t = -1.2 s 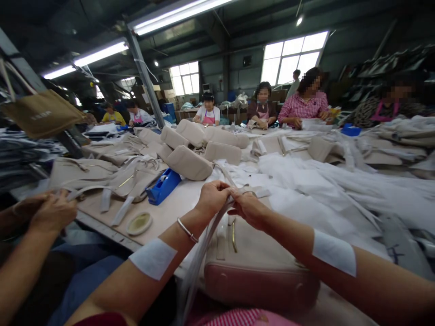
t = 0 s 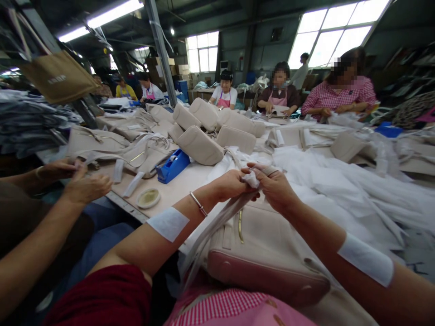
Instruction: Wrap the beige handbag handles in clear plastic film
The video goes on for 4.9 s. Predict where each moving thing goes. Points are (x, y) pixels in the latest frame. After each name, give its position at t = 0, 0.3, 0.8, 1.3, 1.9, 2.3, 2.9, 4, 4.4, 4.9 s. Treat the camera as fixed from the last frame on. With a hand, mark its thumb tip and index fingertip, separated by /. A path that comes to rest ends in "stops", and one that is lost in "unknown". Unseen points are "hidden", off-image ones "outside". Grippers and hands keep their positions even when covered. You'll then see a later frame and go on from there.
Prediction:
beige handbag: (262, 246) (267, 249) (265, 244) (267, 247) (262, 251) (263, 252) (262, 250) (273, 257) (280, 245) (276, 257)
clear plastic film sleeve: (221, 217) (235, 188) (227, 210) (233, 208) (224, 212) (227, 215) (222, 188) (231, 220) (238, 211) (233, 227)
left hand: (262, 190)/(257, 190) (251, 192)/(239, 197) (265, 189)/(251, 197) (256, 193)/(249, 206) (253, 199)/(247, 208) (251, 193)/(251, 200) (228, 184)/(217, 192) (259, 198)/(251, 203) (265, 194)/(250, 203) (262, 203)/(249, 213)
right hand: (251, 169)/(246, 166) (265, 162)/(254, 164) (254, 177)/(248, 181) (259, 172)/(258, 173) (257, 173)/(258, 173) (253, 174)/(252, 174) (283, 187)/(282, 189) (268, 183)/(248, 174) (261, 184)/(248, 174) (260, 186)/(249, 181)

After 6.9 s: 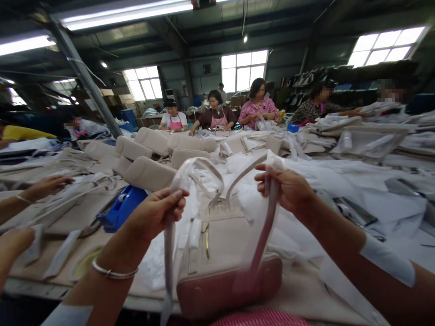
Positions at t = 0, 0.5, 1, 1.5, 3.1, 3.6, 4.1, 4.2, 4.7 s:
beige handbag: (228, 258) (228, 268) (234, 264) (235, 260) (227, 261) (229, 264) (232, 269) (231, 270) (225, 270)
clear plastic film sleeve: (173, 213) (215, 228) (205, 231) (201, 233) hidden (131, 194) (200, 223) (187, 224) (202, 207)
left hand: (185, 195)/(188, 195) (240, 214)/(232, 221) (222, 191)/(209, 199) (218, 184)/(210, 192) unknown
right hand: (264, 167)/(256, 169) (230, 173)/(223, 184) (203, 167)/(208, 191) (216, 186)/(214, 193) (234, 177)/(233, 180) unknown

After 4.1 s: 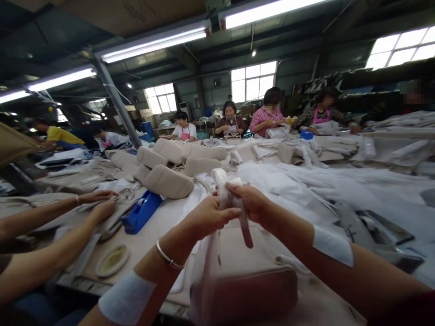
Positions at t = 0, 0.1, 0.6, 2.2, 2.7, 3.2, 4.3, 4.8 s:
beige handbag: (245, 272) (244, 273) (242, 272) (241, 277) (240, 269) (241, 271) (237, 245) (292, 135)
clear plastic film sleeve: (214, 226) (202, 226) (215, 212) (221, 196) (224, 155) (223, 195) (188, 212) (241, 77)
left hand: (240, 207)/(230, 215) (229, 199)/(224, 208) (224, 219)/(223, 226) (221, 207)/(220, 217) (196, 153)/(194, 170) (203, 191)/(211, 203) (208, 249)/(201, 248) (277, 124)/(258, 126)
right hand: (229, 180)/(223, 189) (230, 175)/(227, 179) (225, 167)/(235, 171) (221, 189)/(231, 200) (229, 159)/(230, 161) (231, 209)/(232, 209) (274, 218)/(261, 225) (343, 120)/(338, 123)

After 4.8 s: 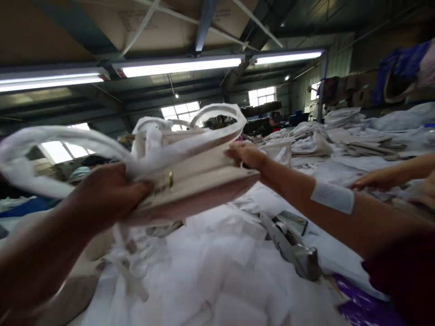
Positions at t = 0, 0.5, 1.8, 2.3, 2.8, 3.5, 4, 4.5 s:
beige handbag: (190, 181) (180, 198) (170, 200) (192, 181) (208, 166) (211, 172) stops
beige handbag: (114, 213) (114, 213) (114, 213) (114, 213) (114, 213) (116, 216) (119, 193) outside
left hand: (156, 183)/(141, 187) (215, 204)/(214, 196) unknown
right hand: (218, 164)/(219, 164) (238, 162)/(239, 162) (166, 202)/(167, 205) unknown

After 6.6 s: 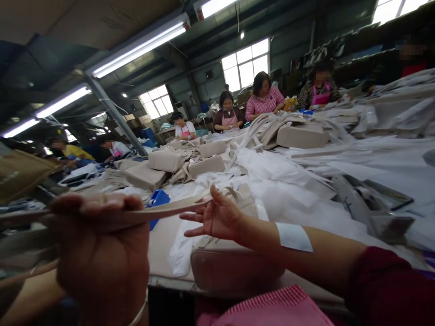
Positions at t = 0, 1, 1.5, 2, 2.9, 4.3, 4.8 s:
beige handbag: hidden (235, 241) (226, 232) (215, 236) (209, 229) (216, 242) (217, 237)
clear plastic film sleeve: hidden hidden hidden (186, 213) (173, 209) (194, 298) (190, 247)
right hand: (210, 184)/(194, 200) (239, 161)/(234, 157) (206, 194)/(206, 192) (211, 201)/(214, 204) (206, 198)/(208, 205) (212, 223)/(209, 229) (219, 198)/(215, 206)

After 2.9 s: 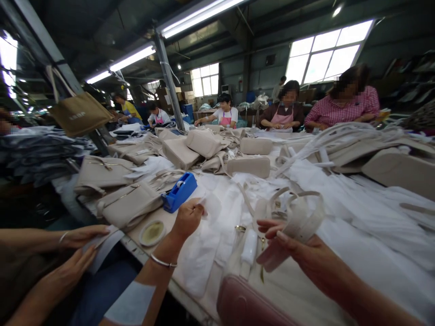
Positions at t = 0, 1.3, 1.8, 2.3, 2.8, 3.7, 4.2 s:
beige handbag: (272, 285) outside outside (300, 305) (305, 305) (305, 307) (307, 312)
clear plastic film sleeve: (209, 210) outside (234, 297) (250, 305) (237, 265) (242, 279) (258, 306)
left hand: (204, 202)/(204, 215) (177, 312)/(186, 282) (241, 261)/(245, 276) (267, 325)/outside (251, 274)/(257, 307) (256, 293)/(254, 323) (262, 301)/outside
right hand: (279, 231)/(269, 236) (305, 305)/(293, 309) (331, 264)/(315, 272) (279, 270)/(268, 273) (271, 303)/(251, 285) (274, 277)/(255, 261) (271, 290)/(253, 266)

